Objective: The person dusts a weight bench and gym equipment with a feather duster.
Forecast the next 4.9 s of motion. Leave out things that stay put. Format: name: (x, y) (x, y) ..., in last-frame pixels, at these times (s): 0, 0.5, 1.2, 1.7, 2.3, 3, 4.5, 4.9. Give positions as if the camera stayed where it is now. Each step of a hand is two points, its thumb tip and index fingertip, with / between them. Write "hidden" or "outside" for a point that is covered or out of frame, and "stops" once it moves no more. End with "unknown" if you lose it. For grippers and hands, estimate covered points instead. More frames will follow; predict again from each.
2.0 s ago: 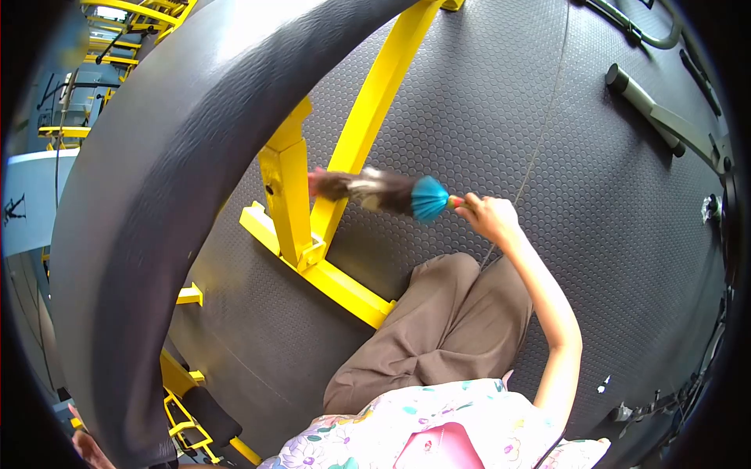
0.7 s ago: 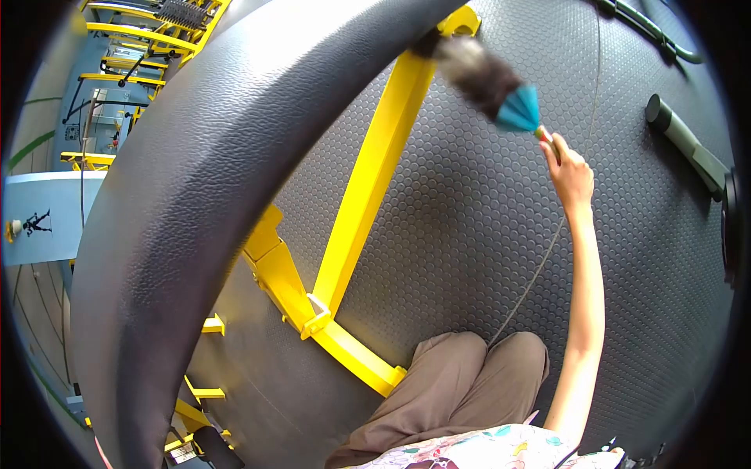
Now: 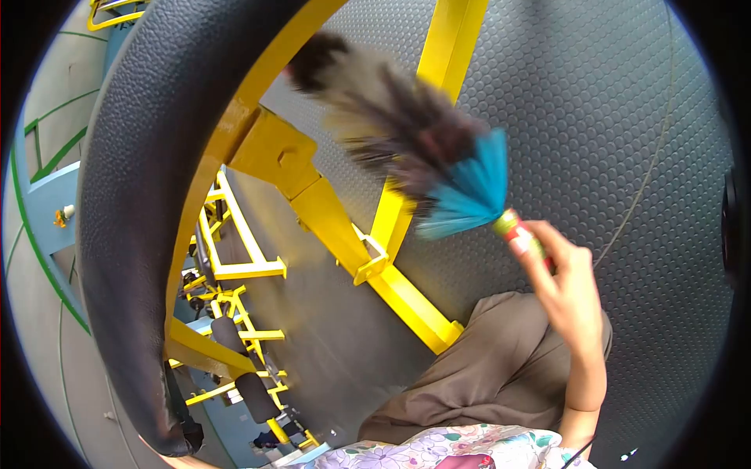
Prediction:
feather duster with blue collar: (413, 143) (390, 181) (387, 262) (413, 254) (462, 165) (609, 26) hidden hidden
right hand: (519, 243)/(523, 233) (482, 291)/(497, 276) (448, 334)/(465, 319) (479, 311)/(496, 293) (546, 225)/(562, 208) (657, 116)/(657, 115) unknown

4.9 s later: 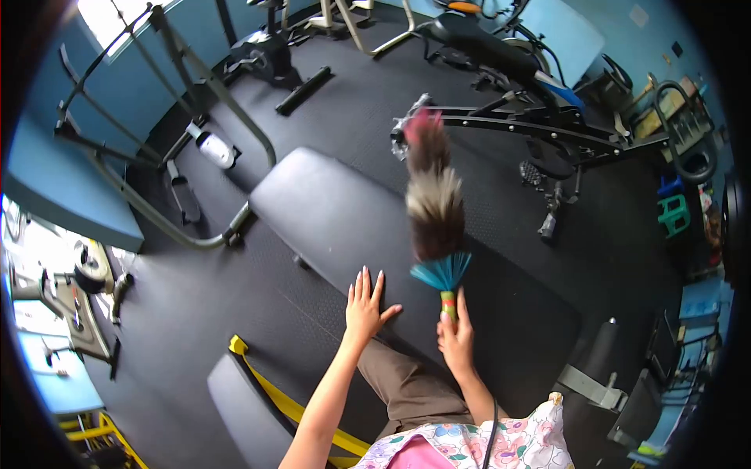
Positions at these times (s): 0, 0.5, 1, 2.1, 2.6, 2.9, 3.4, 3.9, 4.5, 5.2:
feather duster with blue collar: (437, 223) (582, 326) (564, 372) (500, 409) (417, 358) (344, 286) (397, 266) (312, 157) (356, 220) (332, 268)
left hand: (400, 307)/(380, 272) (399, 314)/(399, 266) (396, 322)/(399, 271) (392, 320)/(399, 275) (353, 275)/(358, 249) (299, 219)/(300, 209) (292, 210)/(280, 181) (266, 196)/(251, 182) (260, 195)/(272, 216) (268, 201)/(278, 222)
right hand: (447, 316)/(455, 297) (535, 386)/(546, 379) (494, 410)/(506, 406) (425, 452)/(441, 448) (339, 409)/(358, 408) (276, 338)/(294, 336) (313, 300)/(338, 301) (272, 196)/(289, 192) (289, 266)/(309, 266) (272, 316)/(287, 311)

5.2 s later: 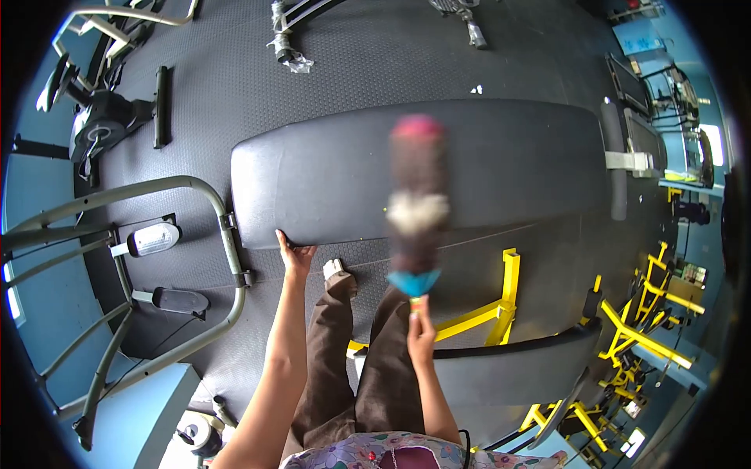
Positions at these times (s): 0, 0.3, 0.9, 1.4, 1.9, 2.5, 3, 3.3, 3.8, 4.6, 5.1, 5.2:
feather duster with blue collar: (417, 225) (389, 257) (486, 252) (496, 250) (543, 189) (571, 158) (646, 110) (548, 29) (588, 42) (508, 10) (376, 36) (423, 44)
left hand: (276, 231)/(295, 233) (278, 230)/(295, 227) (291, 227)/(291, 238) (465, 235)/(424, 209) (462, 224)/(416, 201) (466, 223)/(418, 202) (470, 223)/(424, 198) (470, 216)/(424, 193) (437, 167)/(379, 201) (438, 178)/(378, 199) (432, 175)/(380, 205) (433, 173)/(381, 204)
right hand: (417, 312)/(428, 296) (435, 325)/(438, 309) (496, 328)/(504, 316) (527, 313)/(536, 299) (561, 271)/(570, 254) (592, 238)/(594, 221) (664, 136)/(664, 131) (581, 35)/(573, 32) (610, 38)/(609, 38) (533, 6)/(532, 5) (395, 47)/(396, 49) (406, 63)/(401, 61)

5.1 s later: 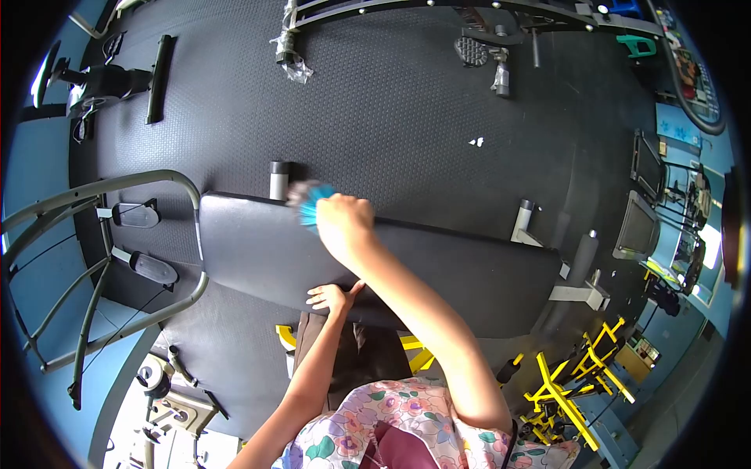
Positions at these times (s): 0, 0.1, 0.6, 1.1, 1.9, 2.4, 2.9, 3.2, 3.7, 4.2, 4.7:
feather duster with blue collar: (311, 202) (363, 214) (325, 273) (457, 328) (435, 315) (473, 324) (449, 324) (436, 311) (337, 288) (248, 286) (242, 277)
left hand: (359, 284)/(309, 298) (360, 284)/(309, 297) (360, 285)/(322, 285) (379, 286)/(325, 285) (364, 284)/(310, 289) (362, 281)/(311, 286) (362, 280)/(311, 291) (363, 283)/(312, 292) (268, 308)/(268, 295) (237, 285)/(247, 280) (223, 283)/(213, 269)
right hand: (324, 226)/(326, 227) (332, 244)/(328, 240) (363, 304)/(357, 296) (419, 375)/(432, 371) (382, 330)/(389, 326) (430, 322)/(434, 314) (403, 325)/(411, 320) (384, 319)/(391, 314) (319, 324)/(324, 319) (269, 316)/(274, 312) (255, 316)/(259, 312)

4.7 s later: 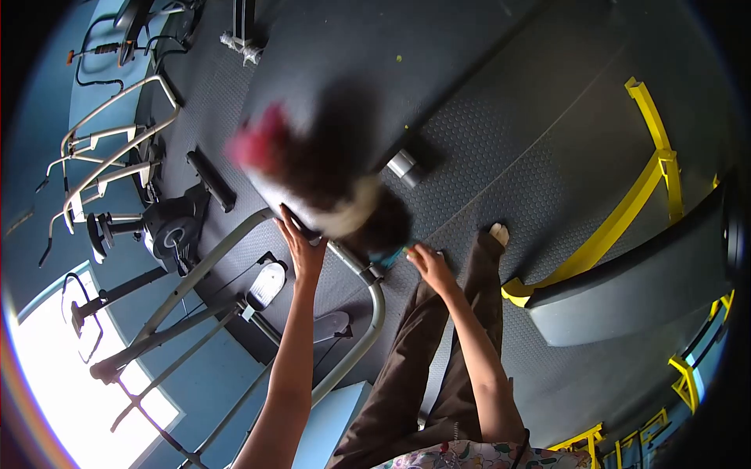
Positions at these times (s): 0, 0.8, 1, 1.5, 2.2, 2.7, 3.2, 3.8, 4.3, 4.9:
feather duster with blue collar: (340, 202) (304, 239) (334, 171) (391, 20) hidden outside hidden hidden hidden hidden
left hand: (329, 237)/(286, 216) (318, 242)/(286, 216) (323, 233)/(286, 216) (322, 181)/(293, 204) (326, 173)/(288, 206) (325, 176)/(292, 204) (321, 138)/(298, 154) unknown
right hand: (410, 254)/(412, 244) (391, 311)/(394, 296) (456, 292)/(458, 252) (490, 236)/(502, 168) unknown

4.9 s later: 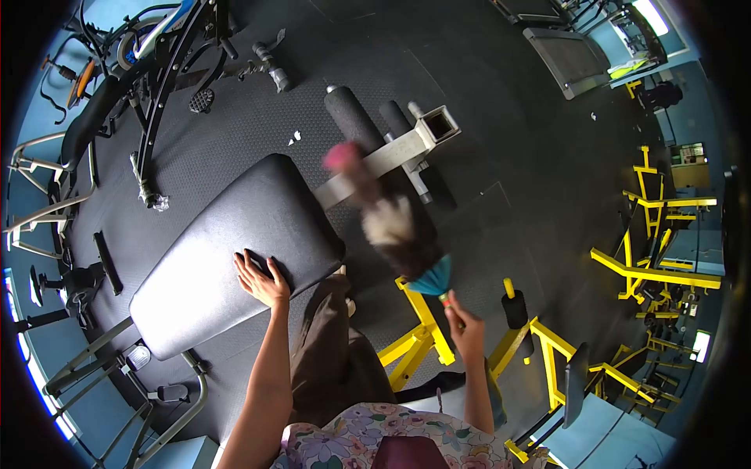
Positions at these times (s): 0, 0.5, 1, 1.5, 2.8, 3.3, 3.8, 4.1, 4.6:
feather duster with blue collar: (395, 229) (501, 142) (459, 152) (460, 168) (468, 175) (458, 177) (454, 177) (456, 177) (447, 174)
right hand: (447, 314)/(451, 296) (527, 235)/(530, 219) (501, 218)/(499, 208) (508, 229)/(505, 216) (504, 220)/(499, 215) (500, 225)/(494, 220) (496, 222)/(491, 218) (498, 216)/(491, 216) (482, 204)/(476, 206)

